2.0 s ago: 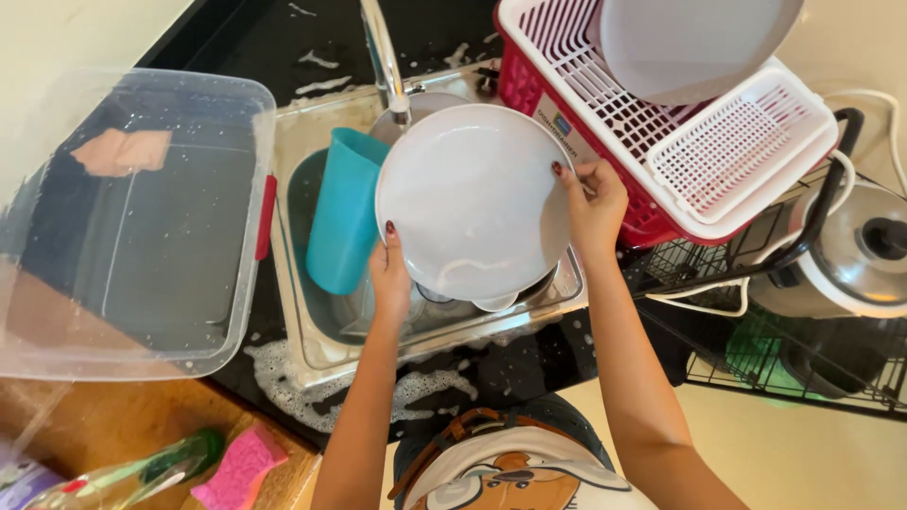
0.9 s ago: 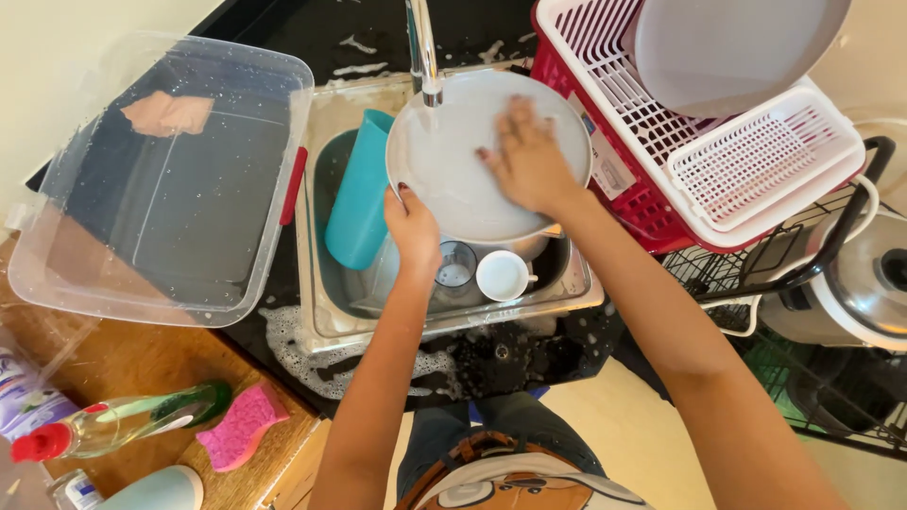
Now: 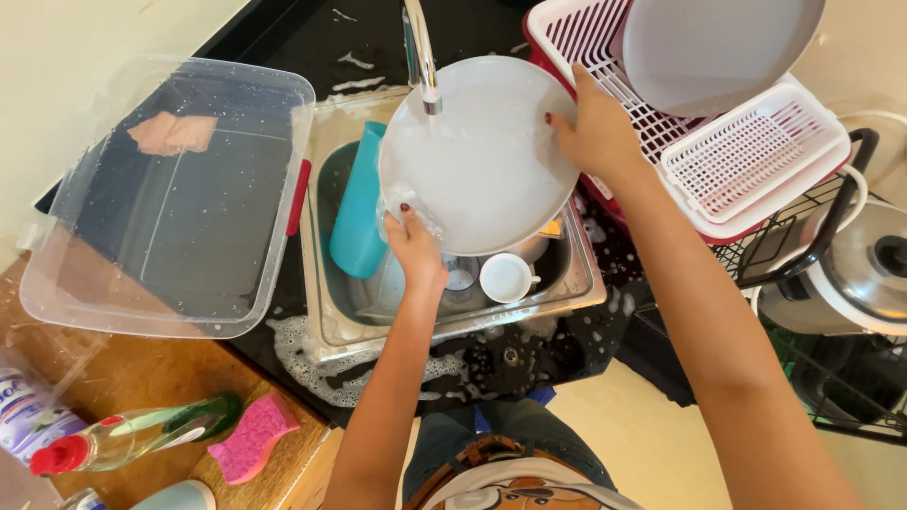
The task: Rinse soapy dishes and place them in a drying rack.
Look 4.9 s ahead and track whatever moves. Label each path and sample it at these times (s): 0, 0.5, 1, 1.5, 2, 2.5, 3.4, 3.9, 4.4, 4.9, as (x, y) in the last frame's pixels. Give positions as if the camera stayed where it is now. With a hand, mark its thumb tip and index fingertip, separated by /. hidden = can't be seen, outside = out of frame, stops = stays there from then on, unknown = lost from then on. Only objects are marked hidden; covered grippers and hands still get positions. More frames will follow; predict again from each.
large grey plate: (479, 156) (566, 111) (550, 126) (543, 146) (469, 257) (495, 204) (440, 205) (440, 192) (501, 130) (563, 105)
teal plastic pitcher: (359, 203) (359, 203) (389, 175) (385, 159) (370, 188) stops
left hand: (407, 209)/(403, 195) (452, 203)/(441, 186) (442, 216)/(375, 181) (404, 220)/(338, 189) (388, 230)/(421, 216) (403, 217)/(431, 206) (362, 201)/(383, 191) (356, 214)/(373, 202) (412, 185)/(438, 176) (456, 167)/(491, 165)
right hand: (553, 122)/(575, 65) (636, 61)/(628, 13) (626, 94)/(617, 69) (615, 136)/(611, 107) (508, 314)/(487, 281) (501, 307)/(488, 239) (408, 169)/(415, 123) (504, 142)/(503, 145) (546, 51)/(548, 51) (605, 45)/(608, 29)

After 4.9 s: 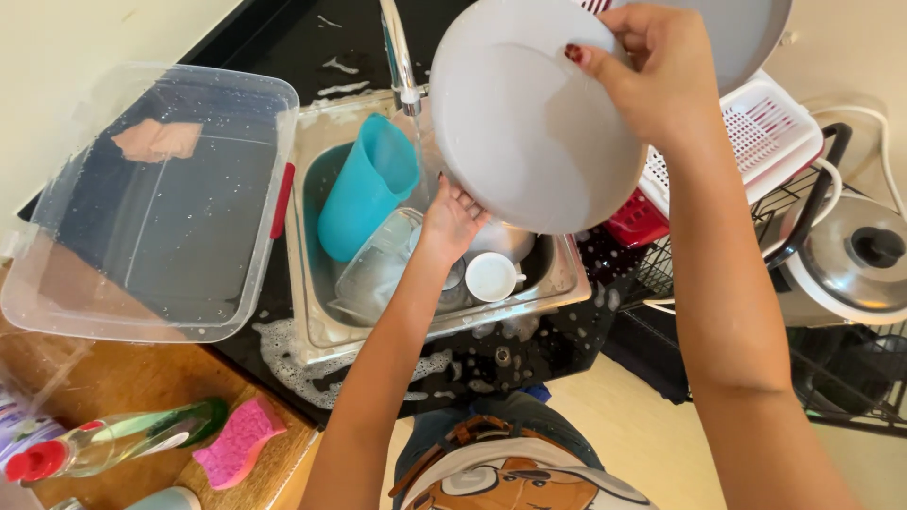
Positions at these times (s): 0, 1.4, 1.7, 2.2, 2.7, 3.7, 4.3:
large grey plate: (539, 113) (678, 40) (686, 16) (681, 32) (670, 35) (672, 28) (684, 17)
left hand: (441, 174)/(476, 171) (481, 173)/(497, 164) (507, 214)/(506, 196) (513, 213)/(513, 196) (514, 213)/(514, 198) (485, 216)/(472, 189) (461, 238)/(450, 218)
right hand: (576, 54)/(579, 38) (784, 13)/outside outside (739, 34)/outside (744, 30)/(770, 9) (721, 25)/outside (457, 100)/(453, 86)

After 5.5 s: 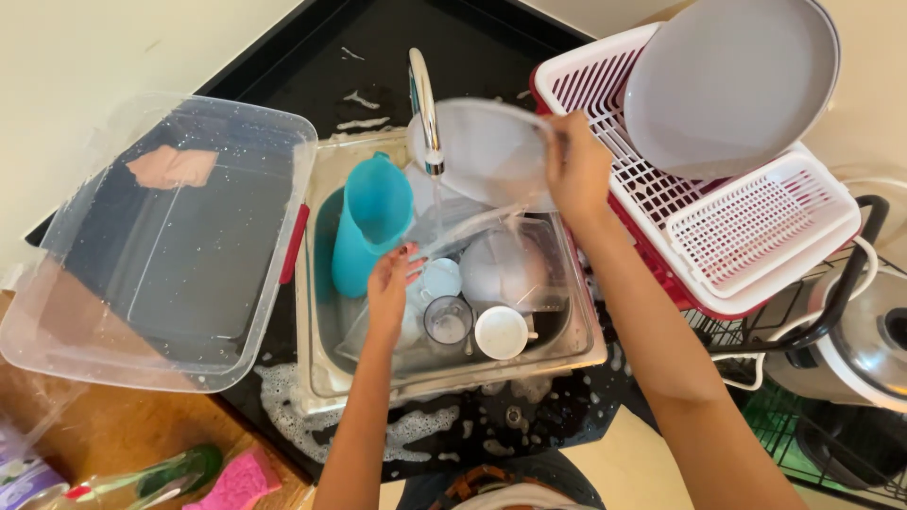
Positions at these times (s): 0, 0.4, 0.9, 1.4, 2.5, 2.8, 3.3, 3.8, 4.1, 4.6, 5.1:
large grey plate: (485, 153) (573, 134) (471, 243) (440, 234) (545, 212) (548, 217) (526, 286) (483, 249) (456, 252) (490, 232) (535, 226)
left hand: (404, 255)/(412, 248) (405, 250)/(408, 236) (383, 260)/(395, 249) (357, 254)/(378, 249) (457, 240)/(466, 232) (463, 219)/(493, 230) (424, 240)/(446, 237) (398, 245)/(410, 232) (368, 259)/(382, 243) (399, 259)/(414, 240) (476, 237)/(497, 230)
right hand: (545, 132)/(550, 128) (686, 125)/(691, 139) (562, 223)/(569, 217) (421, 260)/(420, 213) (643, 186)/(639, 145) (631, 236)/(629, 183) (625, 342)/(607, 315) (563, 288)/(562, 259) (532, 256)/(547, 240) (568, 208)/(578, 190) (585, 246)/(593, 201)

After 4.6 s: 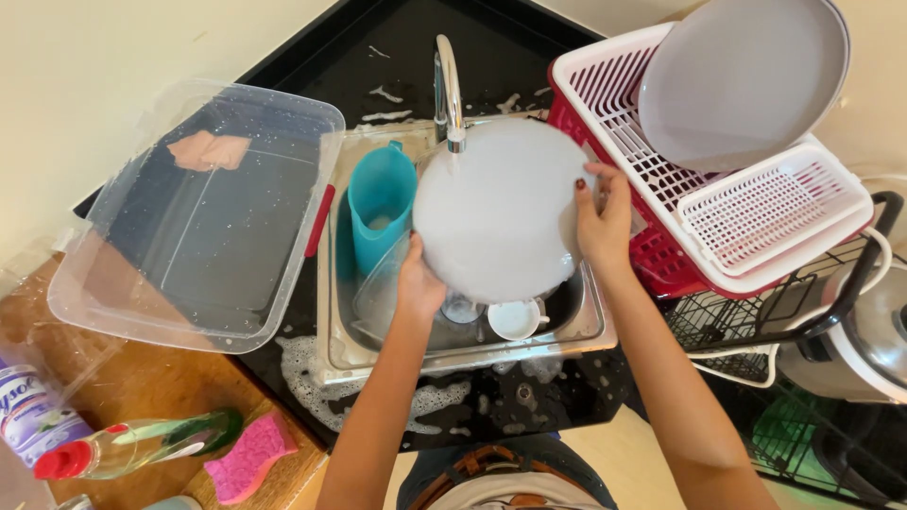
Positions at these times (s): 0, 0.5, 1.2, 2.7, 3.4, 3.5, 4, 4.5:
large grey plate: (505, 211) (547, 203) (598, 227) (525, 267) (765, 68) (739, 65) (713, 86) (709, 82)
left hand: (417, 236)/(432, 220) (491, 220)/(511, 214) (474, 178)/(515, 176) (489, 231)/(514, 217) (476, 227)/(520, 215) (478, 228)/(521, 216) (465, 233)/(500, 217) (459, 231)/(492, 215)
right hand: (579, 186)/(589, 170) (592, 203)/(600, 159) (714, 271)/(707, 242) (561, 322)/(541, 301) (864, 81)/(903, 48) (822, 67)/(850, 32) (784, 68)/(799, 39) (778, 71)/(786, 47)

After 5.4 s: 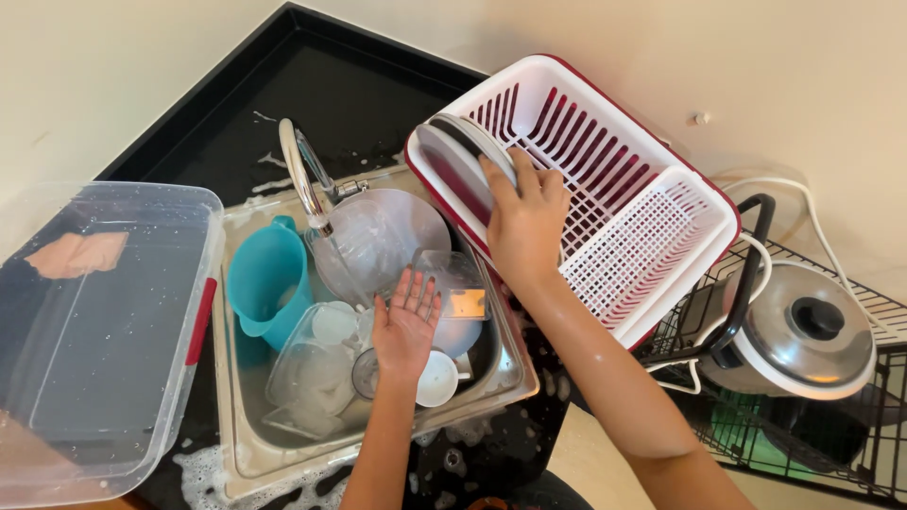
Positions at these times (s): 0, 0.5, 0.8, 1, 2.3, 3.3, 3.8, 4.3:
large grey plate: (475, 153) (467, 185) (443, 185) (443, 177) (487, 234) (485, 182) (456, 168) (456, 168)
large grey plate: (462, 164) (459, 191) (433, 188) (433, 181) (479, 240) (475, 185) (465, 181) (465, 181)
large grey plate: (483, 147) (475, 177) (450, 179) (450, 171) (494, 231) (491, 178) (465, 166) (465, 166)
pair of small pale plates: (490, 144) (481, 172) (457, 176) (455, 170) (465, 104) (461, 188) (459, 199) (459, 199)
left hand: (377, 294)/(410, 270) (458, 247)/(450, 217) (477, 191)/(449, 166) (467, 178)/(447, 157) (418, 67)/(409, 48) (463, 180)/(422, 146) (441, 251)/(432, 240) (397, 304)/(392, 293)
right hand: (504, 199)/(487, 159) (477, 226)/(476, 168) (491, 217)/(481, 185) (492, 215)/(488, 179) (474, 254)/(505, 196) (520, 262)/(519, 198) (531, 250)/(529, 194) (448, 289)/(436, 274)

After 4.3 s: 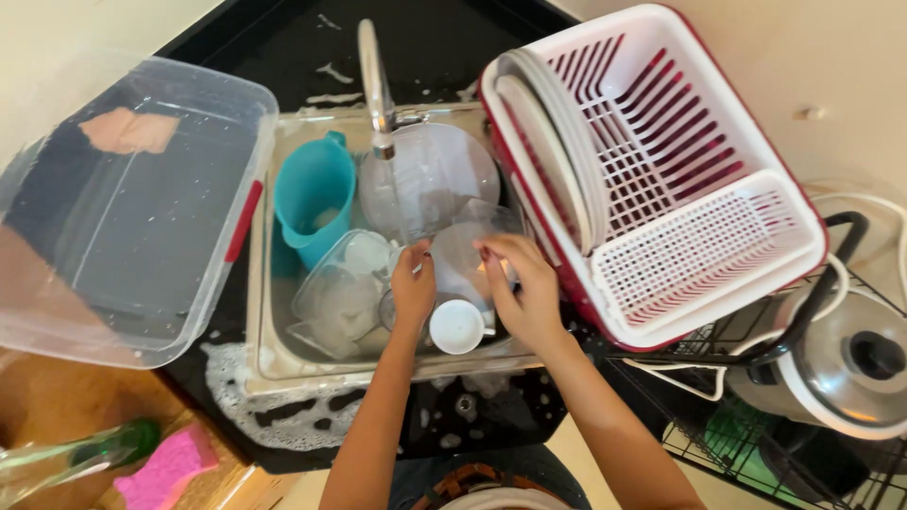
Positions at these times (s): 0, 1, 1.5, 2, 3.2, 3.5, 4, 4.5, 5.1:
small grey plate: (428, 181) (401, 178) (460, 162) (422, 252) (425, 233) (446, 224) (453, 265) (433, 288) (425, 245)
left hand: (426, 258)/(424, 245) (414, 298)/(420, 277) (399, 271)/(399, 250) (345, 261)/(356, 250) (346, 267)/(360, 254) (377, 250)/(388, 243) (403, 223)/(437, 232) (348, 245)/(370, 237) (352, 259)/(379, 245)
right hand: (495, 257)/(486, 238) (440, 152)/(434, 143) (548, 123)/(545, 93) (486, 247)/(502, 219) (492, 210)/(508, 175) (524, 201)/(518, 167) (471, 322)/(472, 276) (484, 354)/(454, 349) (477, 283)/(495, 246)

